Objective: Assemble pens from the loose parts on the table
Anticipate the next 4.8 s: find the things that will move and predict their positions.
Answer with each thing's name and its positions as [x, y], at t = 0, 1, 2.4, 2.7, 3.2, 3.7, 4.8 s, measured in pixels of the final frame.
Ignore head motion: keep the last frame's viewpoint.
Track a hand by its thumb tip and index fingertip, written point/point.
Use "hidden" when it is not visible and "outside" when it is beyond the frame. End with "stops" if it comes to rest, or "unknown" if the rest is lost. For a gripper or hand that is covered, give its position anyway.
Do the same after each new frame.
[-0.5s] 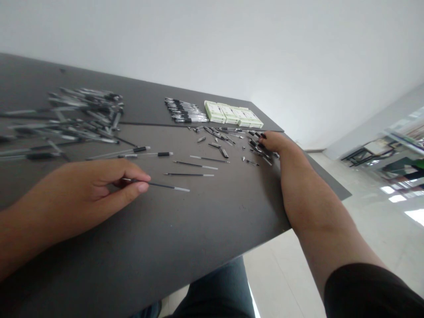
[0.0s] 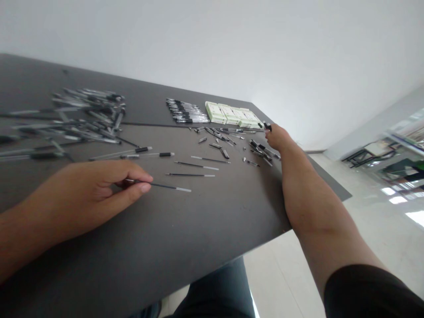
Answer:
thin black ink refill: [163, 185] [163, 185] [158, 167] [145, 145] [149, 147] [151, 148] hidden
clear pen barrel with black grip: [266, 134] [267, 125] [226, 123] [203, 147] [204, 150] [204, 151] [195, 159]
left hand: [145, 184]/[146, 184] [147, 184]/[151, 184] [141, 164]/[137, 166] [125, 141]/[120, 147] [127, 143]/[122, 148] [124, 143]/[125, 148] [140, 160]/[139, 161]

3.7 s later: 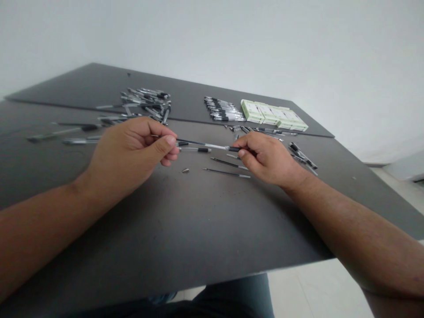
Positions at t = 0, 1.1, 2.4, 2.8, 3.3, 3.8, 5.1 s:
clear pen barrel with black grip: [243, 151] [233, 158] [221, 172] [221, 172] [232, 159] [231, 159] [244, 141]
left hand: [176, 136]/[173, 141] [186, 154]/[183, 154] [189, 172]/[192, 174] [190, 171]/[193, 175] [182, 163]/[187, 158] [186, 171]/[187, 173] [147, 124]/[154, 126]
right hand: [239, 153]/[230, 151] [233, 159]/[223, 156] [221, 174]/[215, 175] [220, 175]/[214, 175] [226, 162]/[227, 162] [227, 162]/[226, 161] [239, 143]/[235, 139]

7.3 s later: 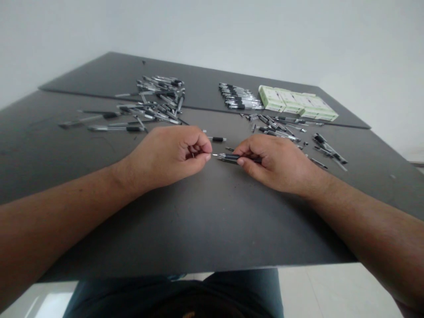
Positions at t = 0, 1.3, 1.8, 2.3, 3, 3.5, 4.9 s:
left hand: [203, 155]/[203, 156] [208, 157]/[211, 159] [210, 158]/[209, 161] [208, 158]/[207, 161] [207, 159]/[211, 157] [208, 159]/[209, 162] [201, 153]/[201, 154]
right hand: [241, 160]/[233, 159] [233, 165]/[229, 162] [233, 163]/[226, 164] [232, 163]/[230, 167] [232, 163]/[230, 167] [228, 165]/[225, 166] [235, 158]/[232, 161]

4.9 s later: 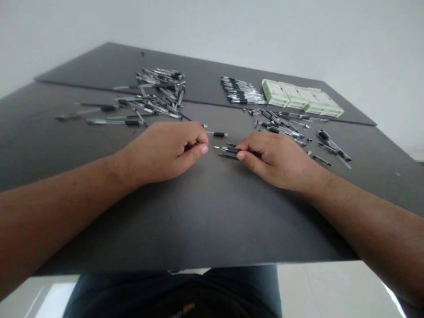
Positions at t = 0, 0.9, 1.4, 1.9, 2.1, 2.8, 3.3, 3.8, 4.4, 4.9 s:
clear pen barrel with black grip: [240, 152] [253, 141] [253, 143] [253, 144] [253, 144] [251, 146] [251, 147] [250, 148] [248, 148] [242, 155]
left hand: [202, 148]/[202, 149] [102, 89]/[87, 100] unknown
right hand: [236, 154]/[234, 157] [248, 142]/[246, 146] [249, 144]/[245, 147] [249, 144]/[243, 147] [248, 145]/[243, 148] [248, 147]/[241, 149] [248, 147]/[241, 149] [246, 148]/[240, 150] [245, 150]/[238, 152] [239, 157]/[231, 158]

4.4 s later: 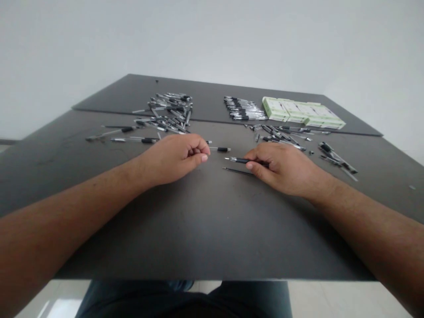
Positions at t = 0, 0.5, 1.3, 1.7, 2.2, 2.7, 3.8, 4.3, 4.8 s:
clear pen barrel with black grip: [250, 162] [244, 168] [238, 172] [239, 172] [238, 175] stops
silver cone pen tip: hidden [217, 166] [219, 170] [219, 170] [217, 172] stops
left hand: [203, 157]/[203, 156] [211, 166]/[213, 167] [215, 170]/[215, 172] [215, 169]/[216, 168] [214, 172]/[211, 178] stops
right hand: [247, 163]/[241, 165] [241, 170]/[234, 171] [238, 175]/[237, 174] [238, 175]/[237, 174] [234, 178]/[236, 176] [235, 177]/[236, 177] [234, 177]/[236, 182] stops

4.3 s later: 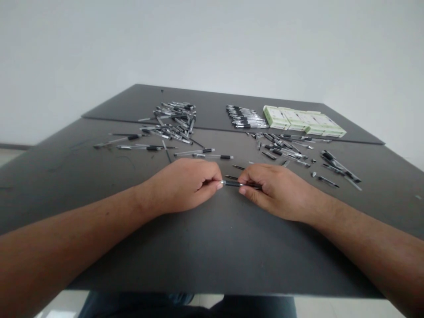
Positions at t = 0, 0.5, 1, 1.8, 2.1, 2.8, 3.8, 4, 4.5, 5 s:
clear pen barrel with black grip: [241, 185] [241, 184] [240, 186] [244, 177] [244, 178] [244, 177] [246, 171] [249, 169] [254, 164] [251, 170]
silver cone pen tip: [223, 182] [222, 183] [221, 185] [223, 175] [223, 176] [223, 175] [225, 168] [227, 164] [233, 159] [232, 165]
clear pen cap with black clip: hidden hidden hidden hidden hidden [198, 134] [193, 125] [208, 144] [213, 152] [222, 163]
left hand: [218, 184]/[214, 187] [218, 183]/[214, 188] [215, 186]/[211, 189] [176, 129]/[182, 129] [181, 130]/[185, 129] [197, 138]/[200, 137] [199, 127]/[202, 119] [216, 142]/[208, 138] [221, 153]/[210, 150] [225, 167]/[217, 161]
right hand: [240, 187]/[239, 189] [240, 186]/[238, 189] [239, 186]/[237, 190] [245, 178]/[241, 180] [245, 180]/[242, 181] [244, 180]/[243, 181] [246, 174]/[244, 174] [249, 171]/[246, 172] [253, 167]/[250, 168] [252, 171]/[248, 171]

